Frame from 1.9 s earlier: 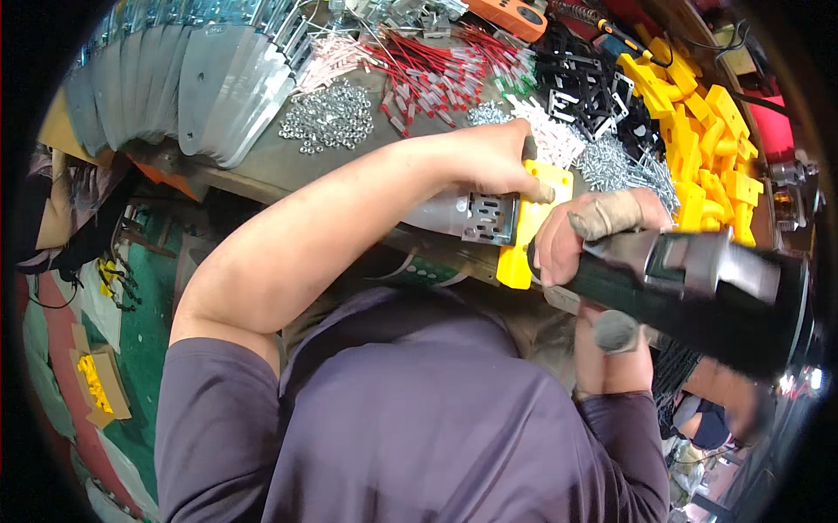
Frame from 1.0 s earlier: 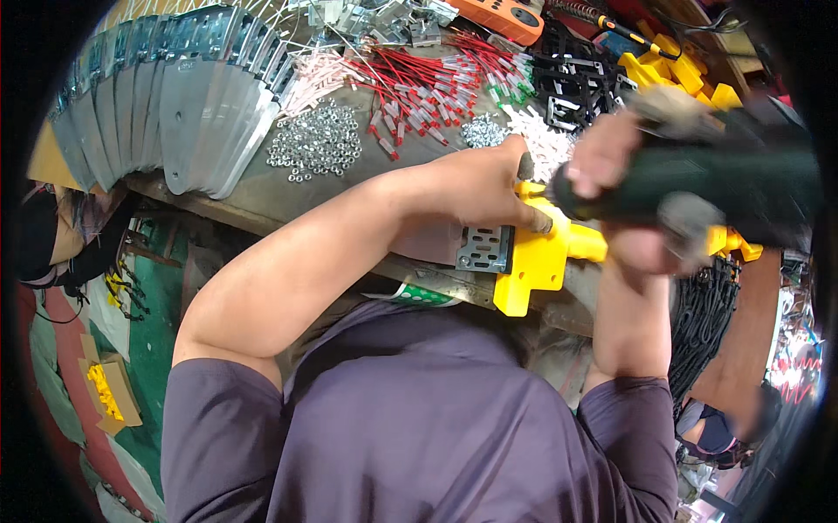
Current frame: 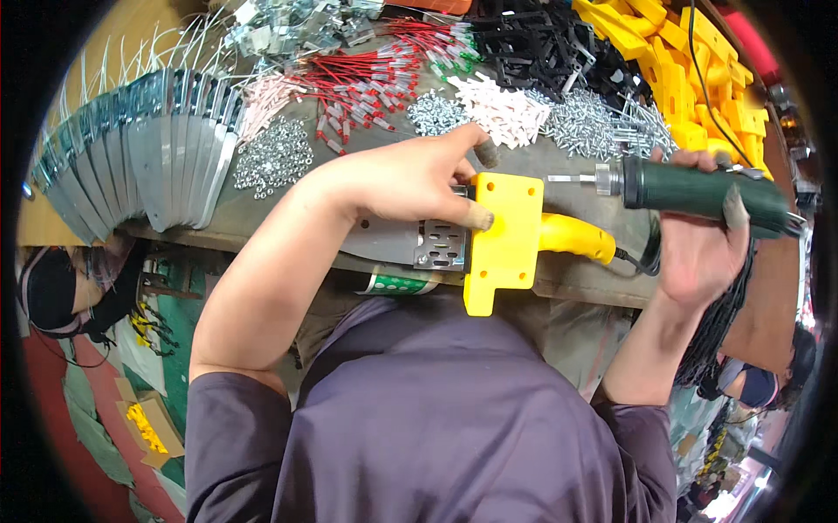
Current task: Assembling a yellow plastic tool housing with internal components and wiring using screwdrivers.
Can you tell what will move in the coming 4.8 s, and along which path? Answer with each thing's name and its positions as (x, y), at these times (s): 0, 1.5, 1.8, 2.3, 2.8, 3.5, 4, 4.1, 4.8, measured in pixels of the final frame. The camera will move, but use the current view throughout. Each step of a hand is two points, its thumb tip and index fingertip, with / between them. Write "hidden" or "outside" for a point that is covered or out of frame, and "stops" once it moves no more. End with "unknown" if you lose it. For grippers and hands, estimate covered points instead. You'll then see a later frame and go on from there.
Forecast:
yellow pipe welding tool with metal plate and cord: (505, 235) (504, 241) (501, 245) (499, 244) (495, 245) (493, 236) (491, 235) stops
dark green electric screwdriver: (681, 190) (644, 218) (643, 222) (643, 221) (645, 222) (635, 277) stops
left hand: (481, 227)/(482, 153) (430, 207)/(444, 177) (430, 206)/(456, 175) (437, 203)/(460, 176) (442, 209)/(456, 192) (438, 198)/(448, 168) (298, 151)/(311, 114) (304, 153)/(321, 118) (423, 269)/(446, 257)
right hand: (741, 205)/(722, 160) (696, 221)/(677, 203) (697, 231)/(679, 209) (698, 231)/(679, 207) (701, 232)/(681, 208) (694, 284)/(674, 257) stops

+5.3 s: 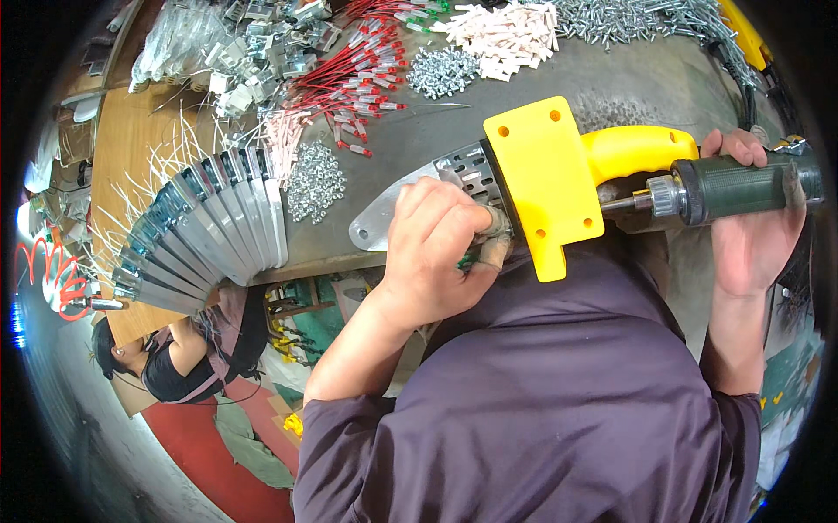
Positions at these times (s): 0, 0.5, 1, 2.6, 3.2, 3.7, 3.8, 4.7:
yellow pipe welding tool with metal plate and cord: (543, 177) (536, 175) (525, 175) (546, 170) (546, 170) (547, 166) (549, 165) (541, 176)
dark green electric screwdriver: (723, 187) (758, 186) hidden (770, 127) stops
left hand: (483, 239)/(478, 226) (492, 234)/(480, 226) (481, 239)/(458, 175) (437, 171)/(406, 125) (478, 235)/(444, 157) (487, 236)/(450, 153) (486, 235)/(453, 152) (489, 249)/(452, 169)

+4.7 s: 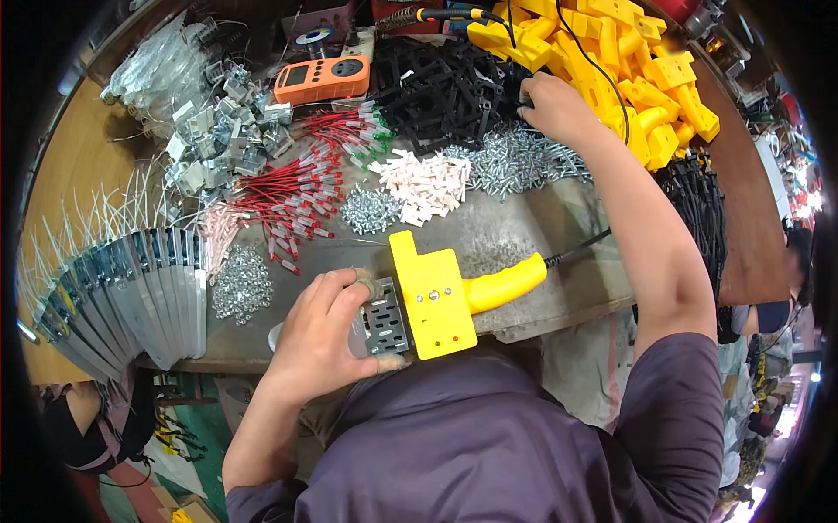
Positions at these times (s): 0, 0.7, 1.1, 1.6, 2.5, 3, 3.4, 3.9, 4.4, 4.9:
yellow pipe welding tool with metal plate and cord: (435, 303) (436, 301) (436, 301) (436, 301) (383, 215) (380, 209) (385, 211) (302, 260) (343, 221) (345, 221)
black round dial knob: hidden (456, 277) (413, 317) (356, 278) (300, 277) (295, 279) (294, 270) (282, 266) (383, 172) (364, 189)
left hand: (392, 362)/(367, 297) (410, 307)/(380, 243) (390, 312)/(375, 274) (335, 291)/(320, 262) (290, 298)/(260, 271) (278, 290)/(240, 261) (280, 281)/(245, 250) (279, 274)/(242, 237) (354, 304)/(322, 261) (354, 302)/(335, 266)
right hand: (527, 109)/(528, 97) (503, 302)/(495, 299) (571, 191)/(564, 171) (603, 146)/(616, 136) (359, 36)/(344, 25) (352, 38)/(357, 40) (351, 55)/(357, 55) (274, 246)/(264, 235) (406, 167)/(384, 140) (382, 193)/(355, 164)

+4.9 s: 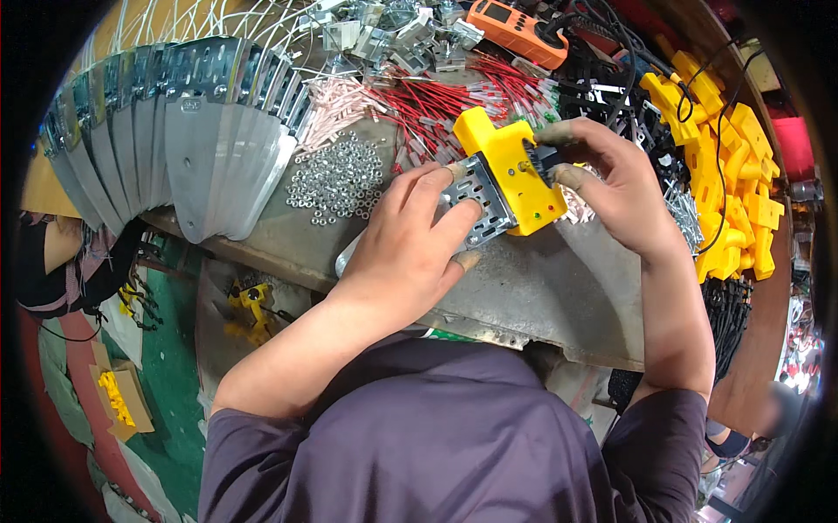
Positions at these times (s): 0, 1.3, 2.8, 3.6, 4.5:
black round dial knob: (541, 161) (525, 164) (517, 163) (504, 168) (513, 172)
right hand: (555, 175)/(546, 133) (552, 180)/(536, 151) (539, 177)/(526, 154) (532, 180)/(519, 166) (541, 181)/(532, 157)

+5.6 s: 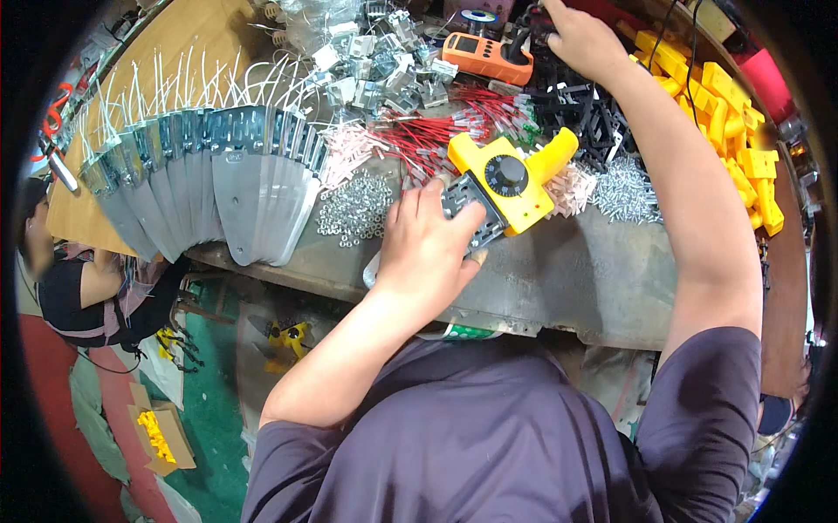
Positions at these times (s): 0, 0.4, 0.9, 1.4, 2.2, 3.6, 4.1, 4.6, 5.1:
yellow pipe welding tool with metal plate and cord: (503, 187) (527, 258) (530, 266) (530, 266) (521, 265) (536, 247) (509, 323) (465, 371) (450, 325)
black round dial knob: (505, 175) (535, 248) (538, 256) (538, 256) (537, 259) (556, 237) hidden hidden (483, 383)
left hand: (469, 256)/(475, 215) (458, 298)/(470, 241) (431, 357)/(433, 323) (457, 343)/(432, 278) (463, 304)/(472, 244) (470, 294)/(482, 228) (432, 322)/(423, 349) (383, 342)/(365, 381) (383, 320)/(372, 349)
right hand: (554, 42)/(556, 13) (699, 121)/(711, 102) (625, 296)/(639, 278) (486, 349)/(484, 327) (574, 251)/(557, 205) (677, 243)/(675, 213) (719, 276)/(728, 244) unknown

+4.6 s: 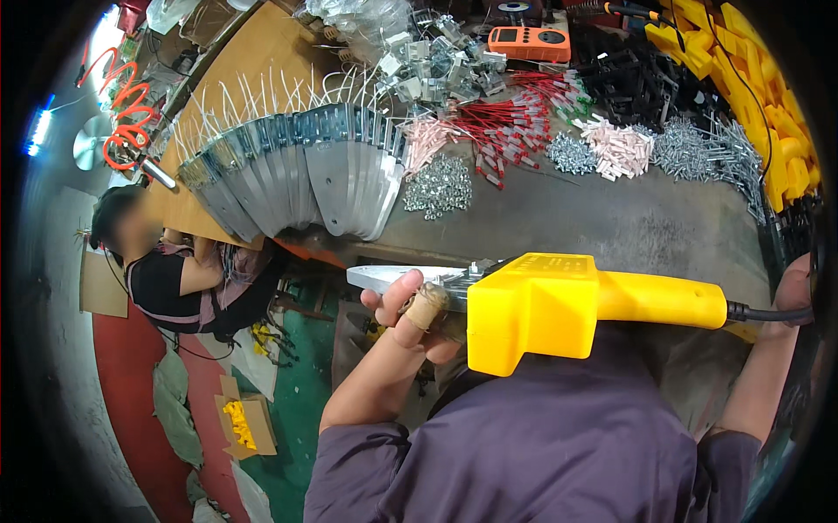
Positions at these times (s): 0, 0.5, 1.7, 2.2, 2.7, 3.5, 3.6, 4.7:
yellow pipe welding tool with metal plate and cord: (537, 311) (527, 274) (615, 239) (616, 238) (622, 218) (612, 220) (611, 220) (335, 341)
dark green electric screwdriver: hidden hidden (781, 259) (794, 271) (719, 273) (798, 307) (813, 275) hidden
left hand: (465, 288)/(443, 319) (469, 277)/(454, 295) (544, 278)/(568, 254) (559, 276)/(567, 210) (573, 247)/(596, 204) (562, 257)/(584, 207) (559, 262)/(580, 207) (304, 339)/(294, 298)

